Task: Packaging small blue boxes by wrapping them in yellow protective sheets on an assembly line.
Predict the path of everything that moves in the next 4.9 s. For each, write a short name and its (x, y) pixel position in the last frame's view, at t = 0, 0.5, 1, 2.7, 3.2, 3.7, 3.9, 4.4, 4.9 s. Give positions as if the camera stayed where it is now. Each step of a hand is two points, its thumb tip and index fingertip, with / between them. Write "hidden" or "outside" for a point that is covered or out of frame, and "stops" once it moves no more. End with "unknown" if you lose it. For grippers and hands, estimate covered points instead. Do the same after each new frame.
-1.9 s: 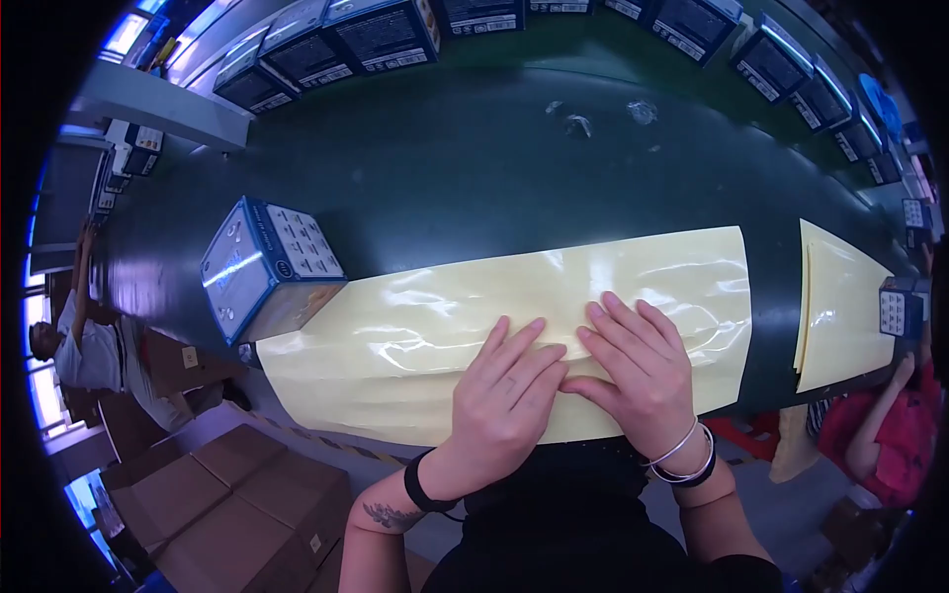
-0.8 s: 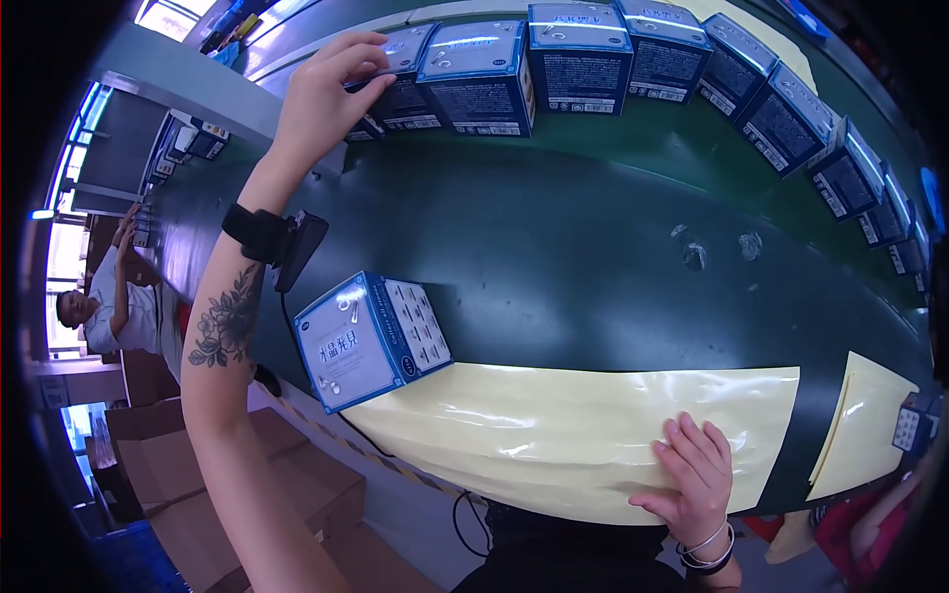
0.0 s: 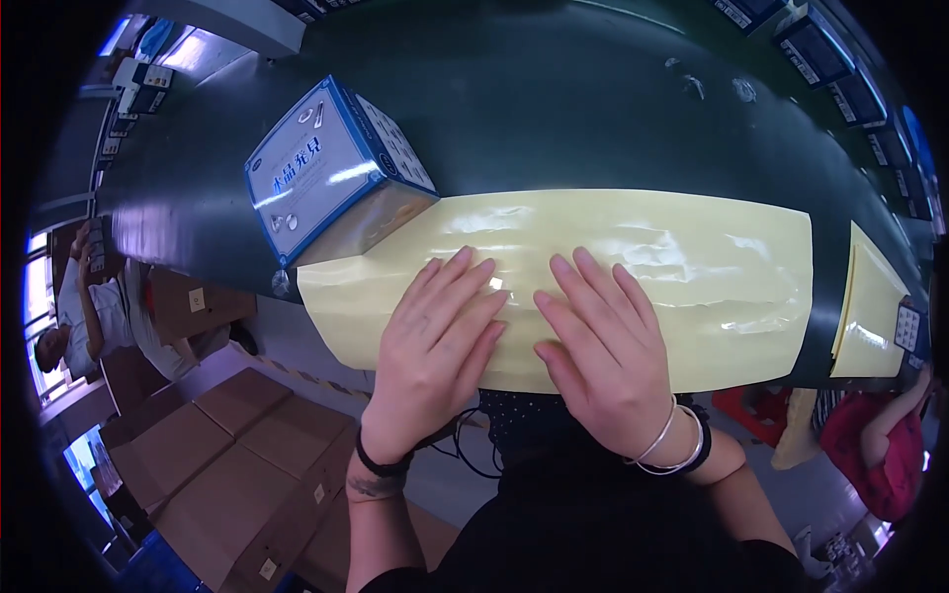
glossy yellow sticker backing sheet: (556, 285) (576, 285) (573, 288) (574, 286) (590, 286) (606, 277) (592, 278) (599, 283) (619, 286)
left hand: (495, 341)/(503, 306) (512, 293)/(516, 261) (512, 299)/(518, 286) outside (532, 296)/(545, 271) (521, 290)/(532, 284) (488, 316)/(491, 304) outside outside
right hand: (551, 353)/(548, 304) (538, 296)/(547, 248) (533, 306)/(545, 251) (543, 319)/(552, 231) (555, 306)/(566, 243) (540, 308)/(561, 234) (524, 333)/(553, 235) (525, 345)/(563, 243) (533, 345)/(567, 255)

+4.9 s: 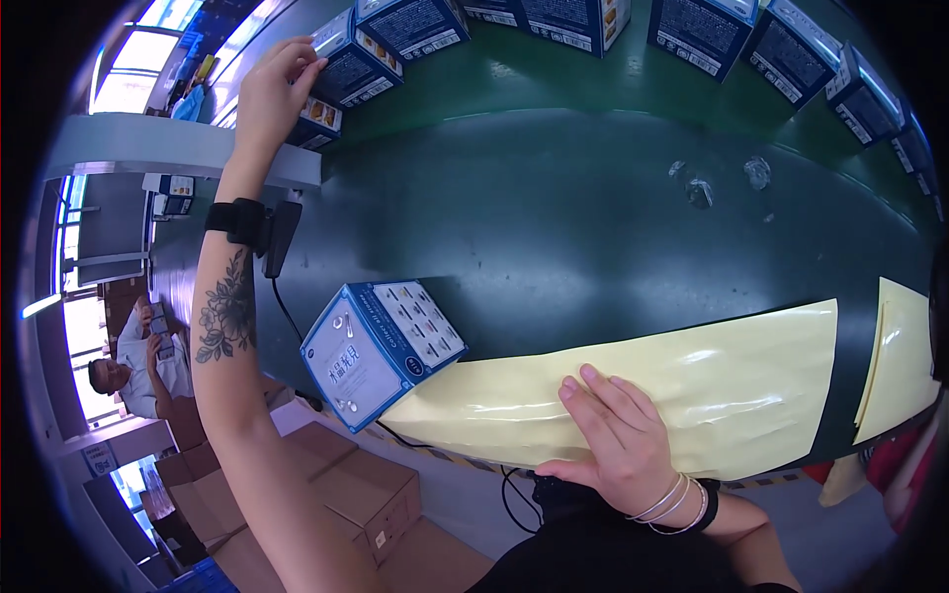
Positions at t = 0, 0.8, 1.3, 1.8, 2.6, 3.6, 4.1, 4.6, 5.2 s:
glossy yellow sticker backing sheet: (623, 403) (589, 407) (593, 401) (592, 402) (589, 401) (633, 405) (634, 405) (656, 416) (686, 432)
blue printed product box: (575, 21) (575, 21) (575, 21) (575, 21) (575, 21) (575, 21) (575, 21) (575, 21) (398, 13)
left hand: (320, 57)/(313, 48) (492, 422)/(490, 400) (486, 423)/(488, 417) (485, 420)/(486, 408) (472, 440)/(468, 441) (303, 53)/(297, 46) (290, 48)/(287, 39) (278, 67)/(280, 53) (333, 62)/outside
right hand: (541, 463)/(568, 390) (549, 432)/(551, 388) (551, 428)/(554, 388) unknown

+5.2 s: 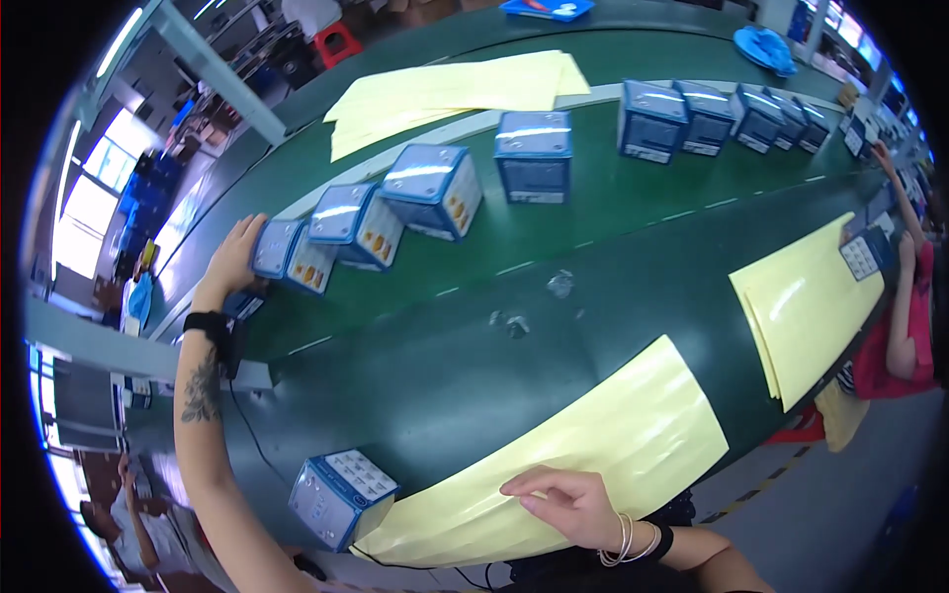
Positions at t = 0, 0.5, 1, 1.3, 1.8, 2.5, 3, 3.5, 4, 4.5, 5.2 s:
glossy yellow sticker backing sheet: (571, 471) (571, 471) (571, 471) (571, 471) (571, 471) (571, 471) (571, 471) (571, 471) (571, 471) (423, 502) (485, 426)
blue printed product box: (342, 500) (342, 500) (342, 500) (342, 500) (342, 500) (342, 500) (342, 500) (342, 500) (342, 500) (262, 468) (223, 416)
blue printed product box: (268, 255) (274, 250) (263, 247) (257, 246) (247, 243) (251, 255) (265, 277) (343, 224) (327, 246) (277, 288) (277, 288)
blue printed product box: (292, 255) (312, 213) (313, 222) (296, 242) (315, 266) (310, 267) (318, 254) (407, 198) (362, 232) stops
blue printed product box: (356, 225) (356, 225) (356, 225) (356, 225) (332, 247) (391, 225) (390, 218) (481, 179) (428, 215) stops
blue printed product box: (433, 190) (433, 190) (433, 190) (432, 206) (546, 137) stops
left hand: (259, 286)/(265, 215) (264, 268)/(273, 203) (282, 242)/(304, 182) (285, 274)/(285, 210) (307, 305)/(290, 229) (267, 250)/(246, 228) (276, 235)/(248, 242) (359, 184)/(331, 186) (311, 225)/(305, 203) (267, 488)/(234, 398) (511, 483)/(516, 449)
right hand: (519, 507)/(509, 491) (680, 484)/(672, 459) (464, 237)/(438, 175) (451, 215)/(420, 152) (393, 260)/(355, 176) (426, 246)/(382, 175) (416, 243)/(372, 178) (509, 200)/(454, 133) (533, 292)/(479, 219) (548, 510)/(541, 459) (543, 468)/(540, 421)

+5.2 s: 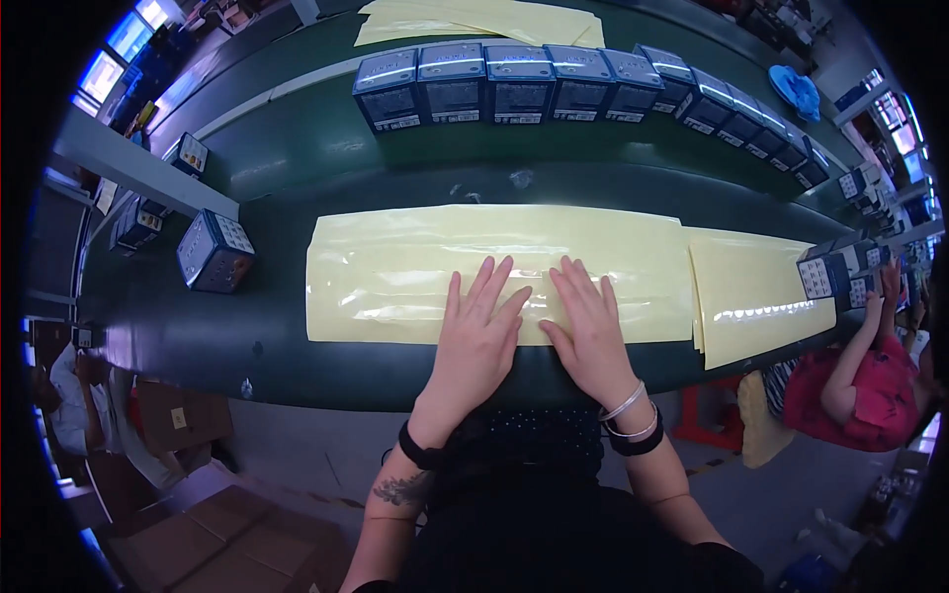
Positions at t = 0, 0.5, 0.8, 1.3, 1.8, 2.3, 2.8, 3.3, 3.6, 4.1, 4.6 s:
glossy yellow sticker backing sheet: (501, 274) (516, 281) (512, 281) (506, 279) (496, 285) (501, 277) (505, 288) (513, 288) (510, 289) (498, 290) (499, 293)
left hand: (517, 330)/(531, 293) (538, 314)/(542, 299) (539, 317)/(541, 308) (489, 302)/(488, 286) (347, 106)/(345, 95) (330, 113)/(333, 85) (520, 324)/(528, 306) (528, 317)/(528, 312) (523, 322)/(527, 312) (351, 113)/(349, 106) (351, 106)/(349, 86)
right hand: (545, 323)/(553, 274) (544, 324)/(559, 281) (547, 328)/(560, 289) (552, 334)/(569, 279) (560, 332)/(569, 294) (541, 323)/(544, 282) (531, 327)/(539, 300) (534, 330)/(543, 304) (533, 333)/(543, 303) (525, 341)/(544, 299) (536, 337)/(551, 301)

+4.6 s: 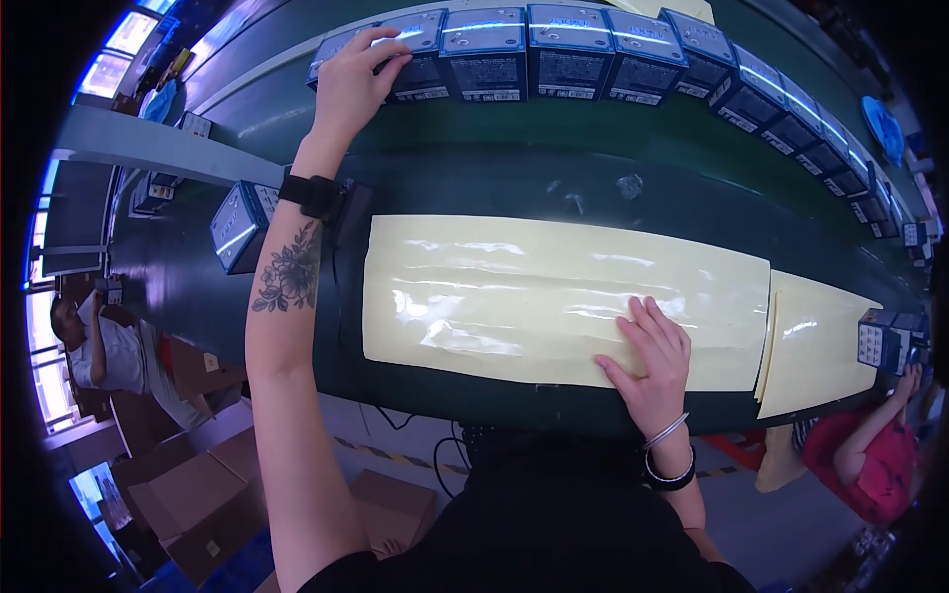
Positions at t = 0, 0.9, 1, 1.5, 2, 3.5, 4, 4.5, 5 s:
glossy yellow sticker backing sheet: (566, 304) (552, 308) (552, 308) (551, 305) (551, 307) (564, 308) (564, 304) (547, 308) (549, 317)
left hand: (403, 62)/(402, 38) (469, 364)/(469, 349) (470, 365)/(466, 353) (467, 366)/(463, 356) (463, 365)/(459, 352) (378, 66)/(376, 29) (429, 205)/(441, 155) (447, 368)/(450, 343) (445, 374)/(448, 362)
right hand: (599, 358)/(622, 322) (491, 367)/(491, 341) (489, 366)/(491, 341) (490, 368)/(490, 342) (488, 368)/(491, 341) (490, 374)/(492, 346) (465, 364)/(469, 334) (455, 381)/(456, 348) (459, 387)/(462, 356)

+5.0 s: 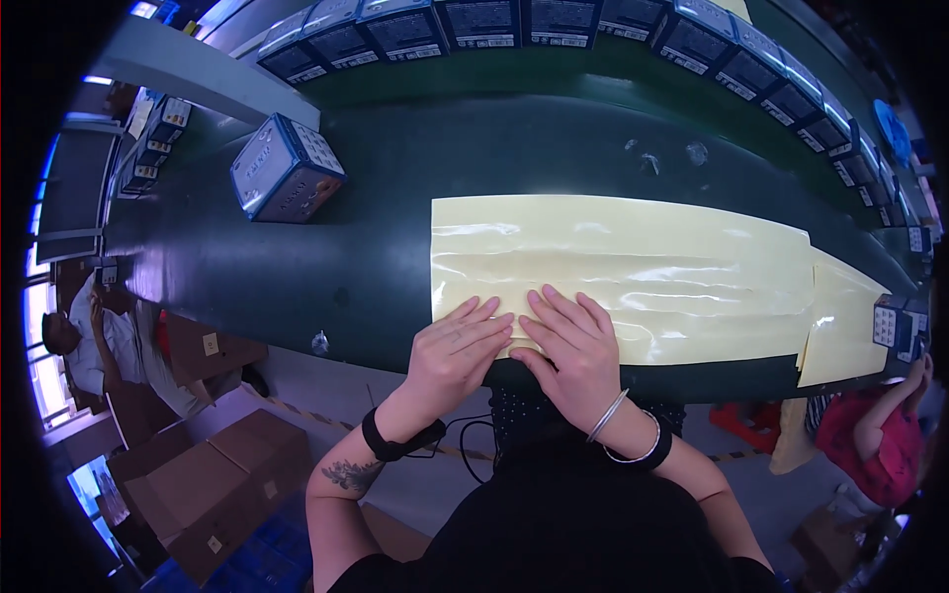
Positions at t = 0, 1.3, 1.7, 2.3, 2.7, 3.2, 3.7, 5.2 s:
left hand: (503, 342)/(510, 327) (431, 16)/(425, 5) (426, 3)/outside (477, 271)/(488, 235) (476, 344)/(485, 326) (464, 350)/(462, 343) (461, 354)/(473, 318) (382, 202)/(383, 182)

